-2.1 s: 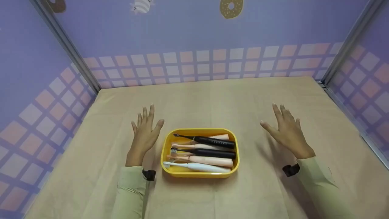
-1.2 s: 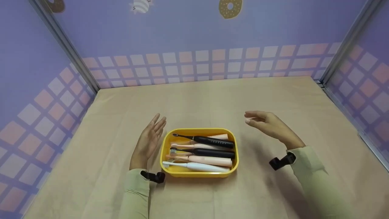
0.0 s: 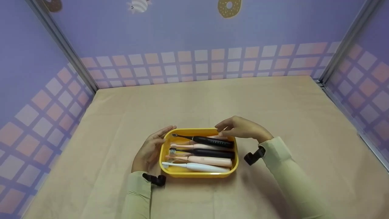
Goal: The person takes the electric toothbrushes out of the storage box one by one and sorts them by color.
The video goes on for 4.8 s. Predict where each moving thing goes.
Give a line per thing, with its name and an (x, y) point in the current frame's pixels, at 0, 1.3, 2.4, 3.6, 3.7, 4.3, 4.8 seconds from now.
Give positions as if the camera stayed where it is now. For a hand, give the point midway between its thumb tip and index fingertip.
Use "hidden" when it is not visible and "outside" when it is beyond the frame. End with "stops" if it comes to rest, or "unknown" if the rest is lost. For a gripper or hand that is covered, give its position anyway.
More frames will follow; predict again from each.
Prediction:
black electric toothbrush with gold ring: (203, 140) (203, 140) (202, 141) (201, 135) (201, 133) (204, 123) (208, 111)
right hand: (215, 130) (211, 140) (211, 142) (209, 137) (209, 136) (211, 127) (214, 117)

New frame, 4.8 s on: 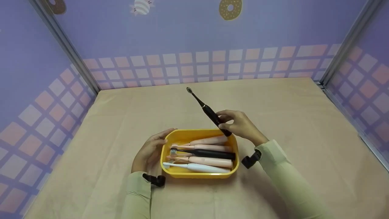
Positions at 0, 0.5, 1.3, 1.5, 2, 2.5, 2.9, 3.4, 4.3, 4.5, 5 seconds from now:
black electric toothbrush with gold ring: (209, 112) (217, 103) (230, 101) (232, 103) (236, 105) (239, 106) stops
right hand: (215, 118) (220, 111) (230, 109) (231, 109) (234, 111) (236, 112) stops

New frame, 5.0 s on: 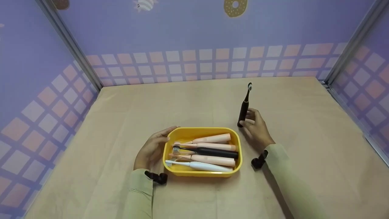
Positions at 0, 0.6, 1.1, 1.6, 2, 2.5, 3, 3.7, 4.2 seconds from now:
right hand: (241, 113) (247, 112) (249, 111) (240, 114) (228, 122) (218, 137) (216, 147) (215, 150) (214, 153)

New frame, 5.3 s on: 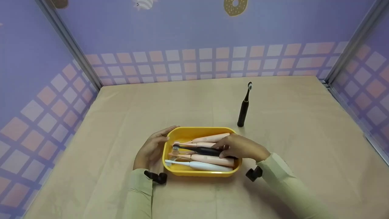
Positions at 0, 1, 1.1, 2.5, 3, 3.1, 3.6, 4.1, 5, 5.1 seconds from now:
plain black electric toothbrush: (205, 151) (205, 150) (205, 149) (208, 134) (210, 129) (212, 127) (219, 118) (229, 110) (241, 106) (242, 105)
right hand: (213, 151) (214, 151) (214, 151) (214, 140) (216, 135) (216, 134) (221, 126) (228, 119) (238, 114) (239, 114)

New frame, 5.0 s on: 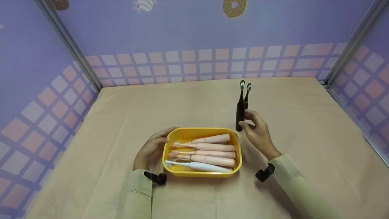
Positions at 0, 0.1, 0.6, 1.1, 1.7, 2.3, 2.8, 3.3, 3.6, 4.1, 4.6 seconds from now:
plain black electric toothbrush: (241, 107) (242, 106) (249, 105) (253, 103) (254, 103) (256, 102) (258, 101) (255, 101) (253, 102) stops
right hand: (238, 115) (239, 115) (245, 112) (249, 111) (250, 110) (252, 108) (253, 108) (250, 108) stops

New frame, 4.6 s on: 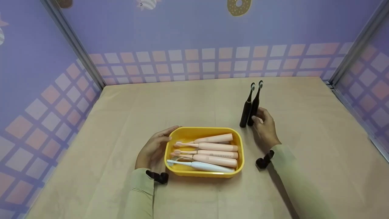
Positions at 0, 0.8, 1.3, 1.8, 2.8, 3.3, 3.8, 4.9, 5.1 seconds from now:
right hand: (251, 110) (251, 111) (254, 109) (258, 107) (245, 108) (227, 115) (214, 126) (209, 137) (211, 138)

